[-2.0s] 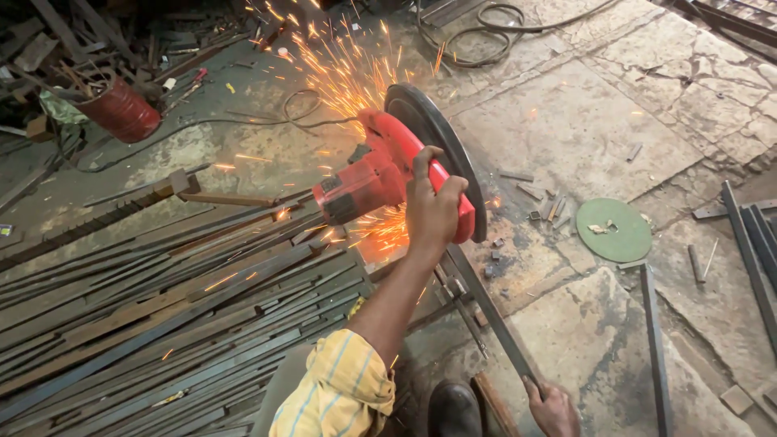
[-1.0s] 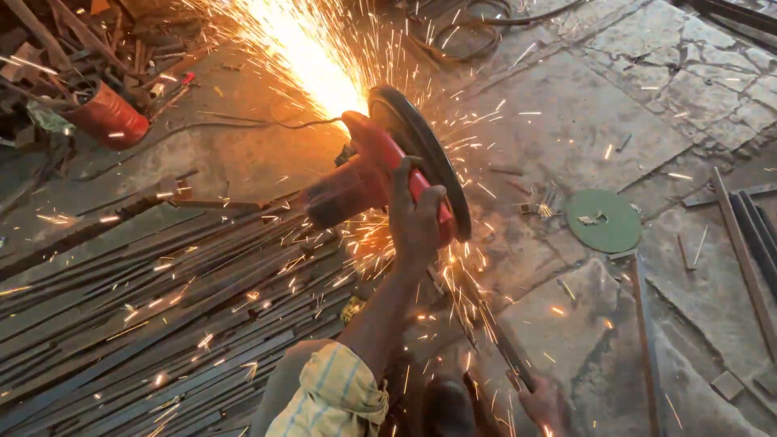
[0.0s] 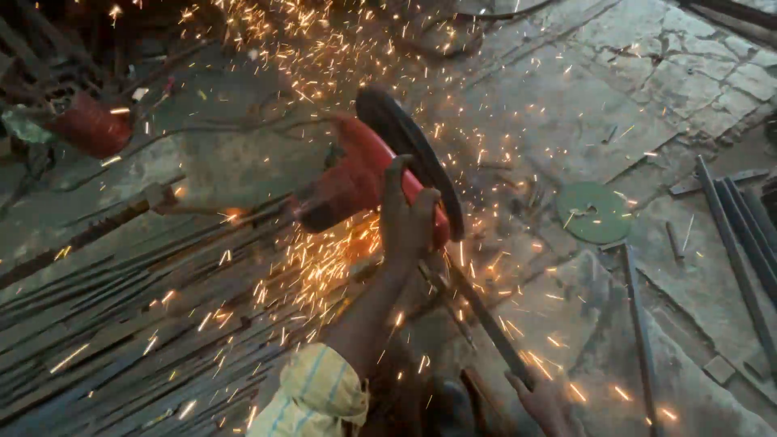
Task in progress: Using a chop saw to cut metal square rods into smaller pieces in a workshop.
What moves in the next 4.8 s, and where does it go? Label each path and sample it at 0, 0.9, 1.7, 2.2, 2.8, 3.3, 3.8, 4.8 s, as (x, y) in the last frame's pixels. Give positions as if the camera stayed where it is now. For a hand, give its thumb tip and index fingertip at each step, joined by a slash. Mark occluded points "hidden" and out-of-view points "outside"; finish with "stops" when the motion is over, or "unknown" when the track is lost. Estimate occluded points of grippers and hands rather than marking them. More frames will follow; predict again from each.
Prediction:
red chop saw: (376, 172) (350, 148) (355, 147) (352, 148) (356, 157) (364, 164) (367, 165) (371, 164)
square metal rod: (488, 323) (695, 375) (740, 301) stops
square metal rod: (640, 337) hidden (638, 358) (629, 351) (476, 305) (480, 304) (479, 303) (486, 316)
left hand: (431, 190)/(409, 157) (362, 93)/(348, 76) (365, 91)/(355, 74) (370, 91)/(362, 77) (393, 119)/(376, 100) (413, 151)/(394, 127) (419, 157)/(399, 130) (424, 180)/(408, 154)
right hand: (508, 376)/(521, 376) (679, 430)/outside outside (617, 424)/outside (528, 392)/(539, 385) (523, 381)/(533, 372) stops

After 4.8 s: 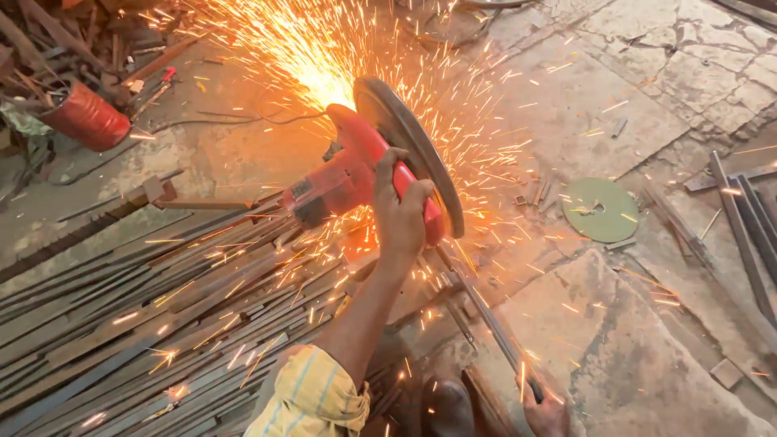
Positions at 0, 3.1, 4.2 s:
red chop saw: (370, 166) (356, 151) (365, 163)
square metal rod: (486, 316) (525, 315) (473, 294)
left hand: (424, 183)/(407, 156) (388, 95)/(379, 82) (421, 146)/(399, 121)
right hand: (519, 378)/(528, 372) (555, 387)/(555, 390) (514, 362)/(529, 386)

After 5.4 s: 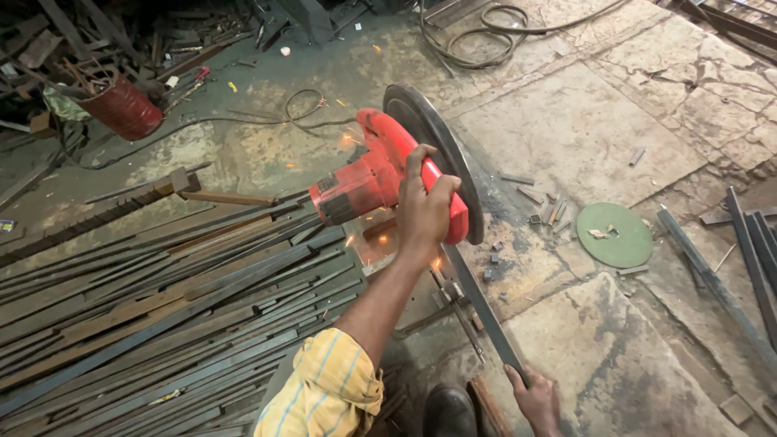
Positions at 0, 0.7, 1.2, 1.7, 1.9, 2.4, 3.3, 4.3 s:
red chop saw: (395, 170) (401, 170) (400, 169) (402, 169) (403, 171) (404, 168) (391, 154) (391, 160)
square metal rod: (483, 310) (487, 320) (486, 316) (487, 318) (489, 320) (486, 319) (505, 318) hidden
left hand: (451, 179)/(432, 150) (456, 183)/(440, 156) (459, 184)/(439, 158) (458, 186)/(440, 160) (460, 189)/(443, 162) (463, 193)/(445, 164) (433, 118)/(420, 101) (424, 122)/(414, 106)
right hand: (507, 366)/(519, 370) (505, 367)/(514, 362) (506, 365)/(514, 369) (505, 366)/(513, 373) (505, 367)/(513, 373) (504, 365)/(513, 371) (541, 402)/(545, 398) unknown

